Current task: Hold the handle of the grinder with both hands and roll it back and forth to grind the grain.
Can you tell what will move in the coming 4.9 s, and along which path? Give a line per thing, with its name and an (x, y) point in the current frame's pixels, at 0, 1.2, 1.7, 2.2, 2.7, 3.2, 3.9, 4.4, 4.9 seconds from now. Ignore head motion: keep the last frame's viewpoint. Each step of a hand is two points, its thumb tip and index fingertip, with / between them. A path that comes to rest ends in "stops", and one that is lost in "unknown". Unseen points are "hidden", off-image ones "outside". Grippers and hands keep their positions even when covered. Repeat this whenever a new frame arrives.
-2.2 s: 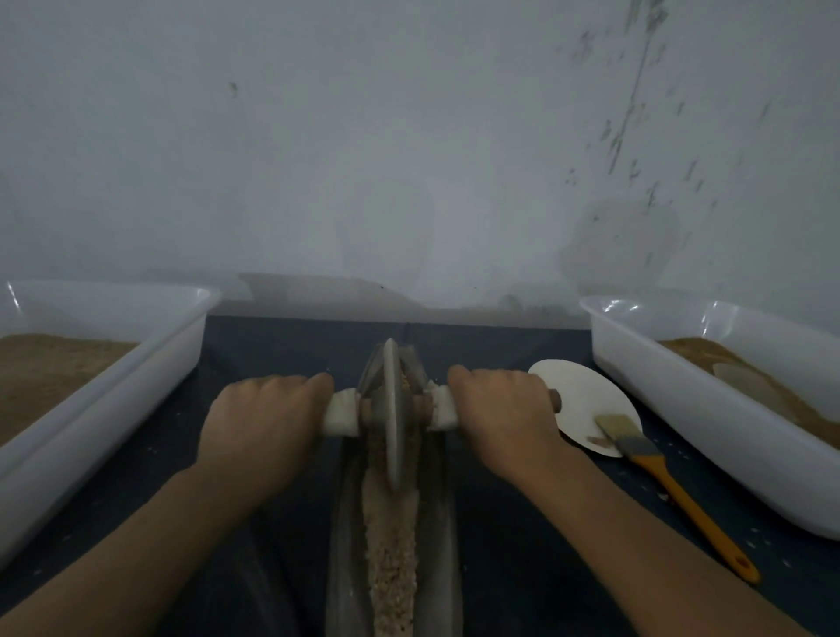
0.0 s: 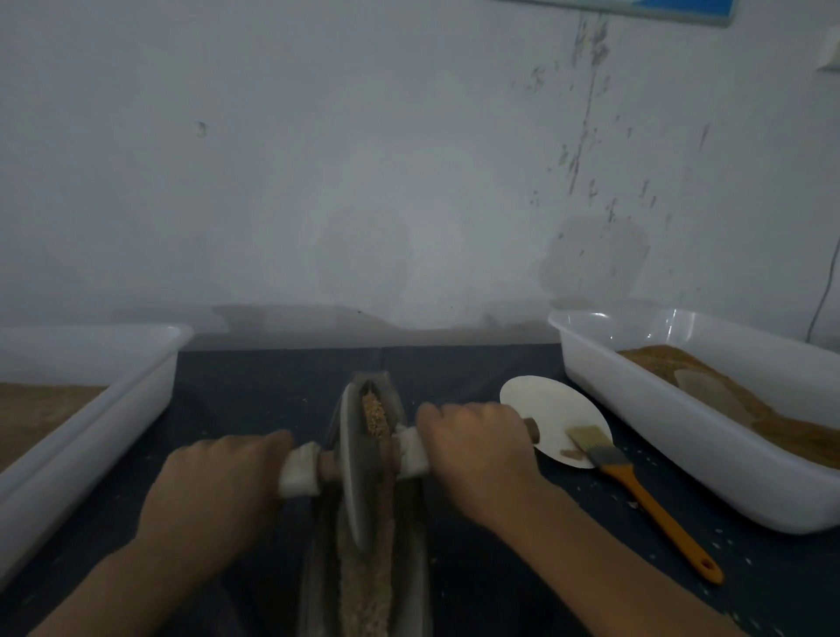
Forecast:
metal grinding wheel with wooden handle: (357, 464) (359, 531) (360, 440) (358, 466) (364, 527) (360, 448) (368, 445) (371, 469) (376, 515)
right hand: (444, 453)/(437, 436) (477, 544)/(471, 524) (431, 429)/(430, 411) (437, 468)/(436, 447) (466, 551)/(464, 524) (420, 435)/(423, 415) (426, 441)/(427, 427) (456, 491)/(448, 467) (451, 547)/(446, 509)

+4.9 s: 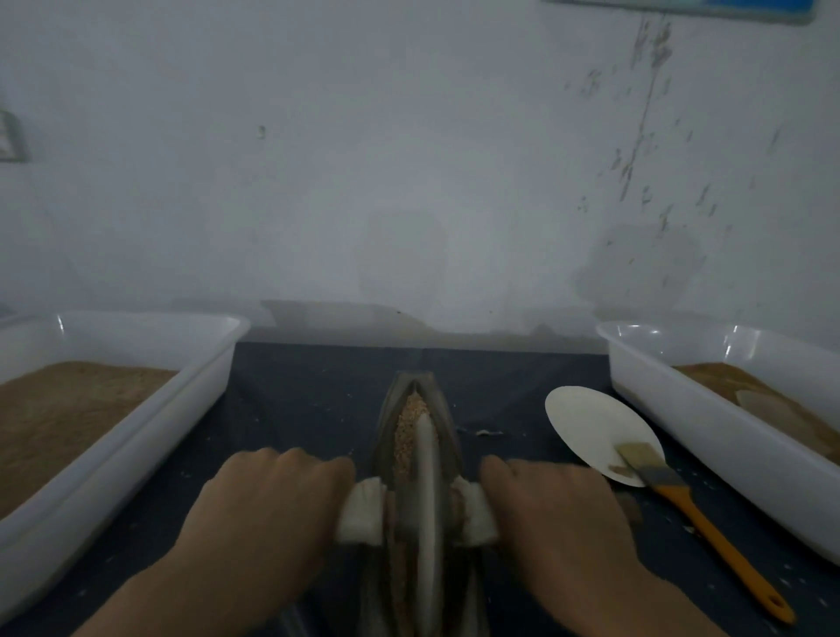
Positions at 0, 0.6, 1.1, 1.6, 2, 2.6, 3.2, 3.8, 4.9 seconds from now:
metal grinding wheel with wooden handle: (425, 514) (411, 470) (414, 446) (413, 504) (408, 458) (408, 442) (415, 468) (402, 518) (418, 437)
left hand: (338, 518)/(332, 490) (351, 479)/(339, 461) (325, 498)/(334, 459) (351, 524)/(342, 485) (351, 466)/(341, 450) (352, 451)/(338, 441) (330, 527)/(333, 483) (343, 528)/(325, 515) (344, 441)/(338, 434)
right hand: (497, 553)/(497, 515) (483, 470)/(477, 456) (476, 455)/(478, 437) (505, 536)/(503, 507) (467, 449)/(464, 432) (478, 451)/(473, 426) (478, 487)/(478, 462) (513, 515)/(500, 503) (475, 449)/(480, 430)

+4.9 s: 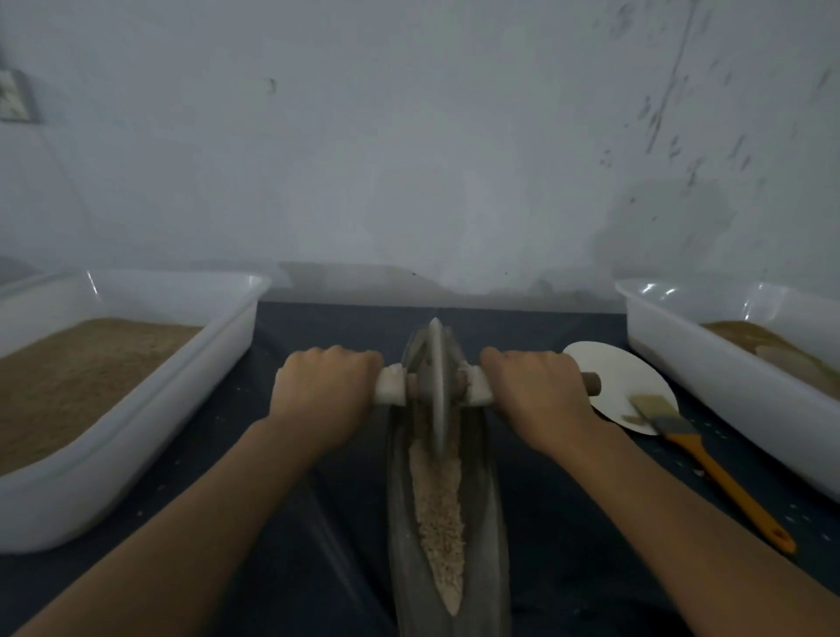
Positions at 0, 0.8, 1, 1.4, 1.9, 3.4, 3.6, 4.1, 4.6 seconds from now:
metal grinding wheel with wooden handle: (437, 385) (440, 382) (436, 441) (431, 391) (438, 457) (437, 453) (441, 435) (430, 434) (433, 387)
left hand: (367, 389)/(362, 381) (365, 385)/(363, 378) (352, 460)/(347, 437) (366, 405)/(358, 396) (357, 470)/(351, 446) (377, 453)/(357, 439) (367, 459)/(358, 428) (378, 437)/(358, 419) (378, 393)/(370, 382)
right hand: (492, 398)/(498, 378) (497, 387)/(498, 369) (536, 465)/(525, 433) (507, 403)/(501, 382) (539, 492)/(529, 454) (529, 479)/(526, 455) (531, 473)/(525, 443) (511, 449)/(504, 418) (489, 388)/(488, 368)

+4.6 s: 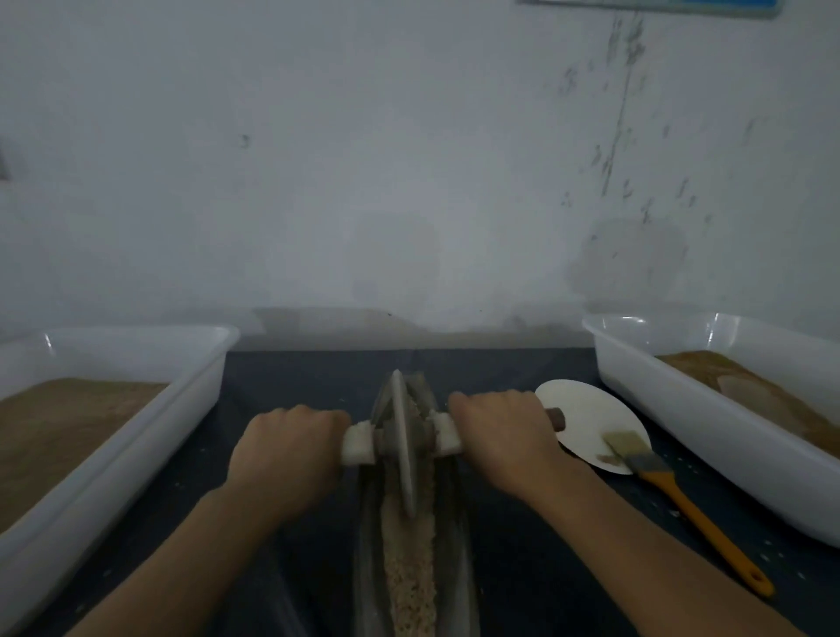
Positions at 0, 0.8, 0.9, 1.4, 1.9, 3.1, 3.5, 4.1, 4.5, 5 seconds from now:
metal grinding wheel with wooden handle: (404, 439) (404, 455) (403, 495) (413, 442) (408, 458) (407, 477) (410, 443) (407, 489) (407, 429) (413, 463)
left hand: (348, 448)/(339, 438) (342, 472)/(330, 457) (344, 507)/(324, 490) (353, 449)/(343, 438) (350, 468)/(338, 451) (334, 506)/(325, 486) (341, 446)/(335, 440) (332, 504)/(321, 491) (340, 443)/(335, 436) (336, 465)/(331, 462)
right hand: (462, 436)/(459, 416) (467, 455)/(464, 432) (497, 526)/(487, 489) (457, 443)/(463, 423) (465, 454)/(463, 438) (475, 481)/(471, 460) (461, 448)/(466, 432) (483, 484)/(475, 466) (470, 423)/(466, 412) (479, 469)/(479, 452)

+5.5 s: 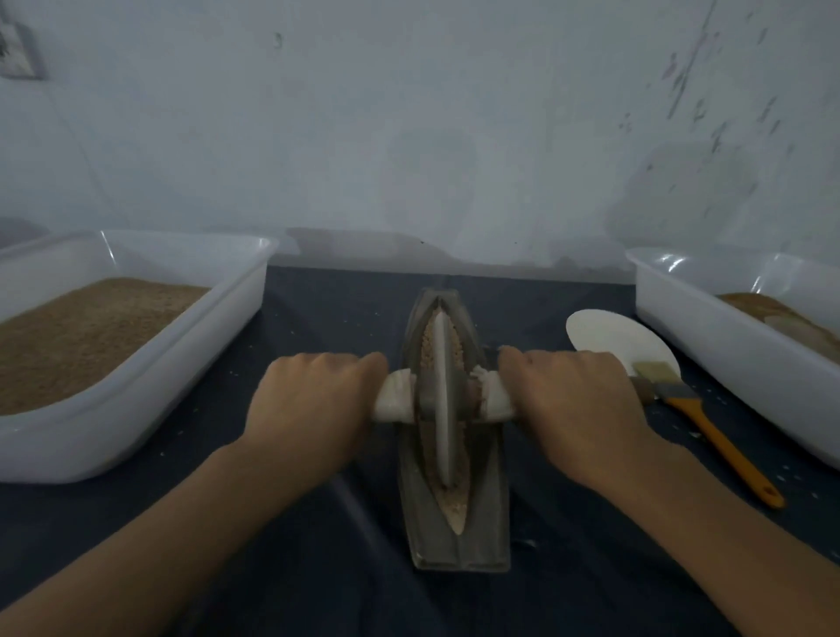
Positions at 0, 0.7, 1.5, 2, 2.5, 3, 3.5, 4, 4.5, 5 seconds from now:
metal grinding wheel with wooden handle: (444, 395) (446, 363) (444, 375) (441, 340) (443, 384) (439, 363) (437, 364) (445, 356) (450, 378) (450, 356)
left hand: (360, 419)/(363, 394) (377, 363)/(371, 355) (373, 382)/(370, 367) (384, 340)/(377, 335) (384, 392)/(375, 377) (391, 368)/(379, 355) (390, 371)/(380, 357) (376, 368)/(376, 354) (379, 381)/(375, 369) (376, 362)/(379, 352)
right hand: (536, 413)/(529, 386) (510, 374)/(513, 358) (525, 388)/(521, 370) (503, 344)/(502, 328) (520, 400)/(512, 374) (500, 368)/(497, 353) (499, 358)/(494, 347) (521, 374)/(514, 357) (522, 396)/(522, 377) (516, 379)/(518, 361)

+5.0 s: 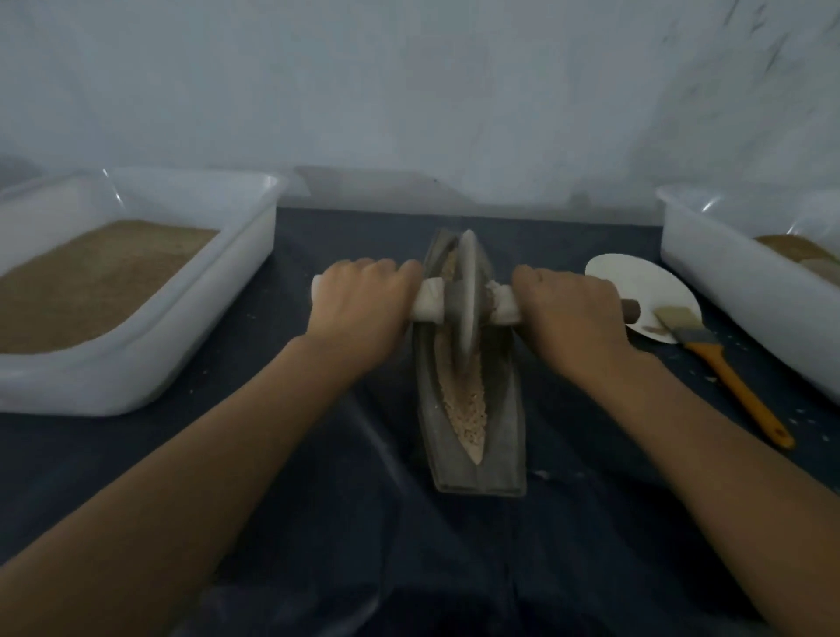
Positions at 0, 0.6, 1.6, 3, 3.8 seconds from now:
metal grinding wheel with wooden handle: (467, 299) (463, 292) (463, 328) (460, 312) (461, 316)
left hand: (393, 306)/(396, 296) (397, 291)/(394, 288) (379, 338)/(382, 323) (388, 314)/(386, 304) (396, 326)/(394, 306)
right hand: (533, 323)/(537, 304) (521, 305)/(526, 288) (541, 342)/(543, 325) (518, 322)/(523, 303) (521, 329)/(523, 306)

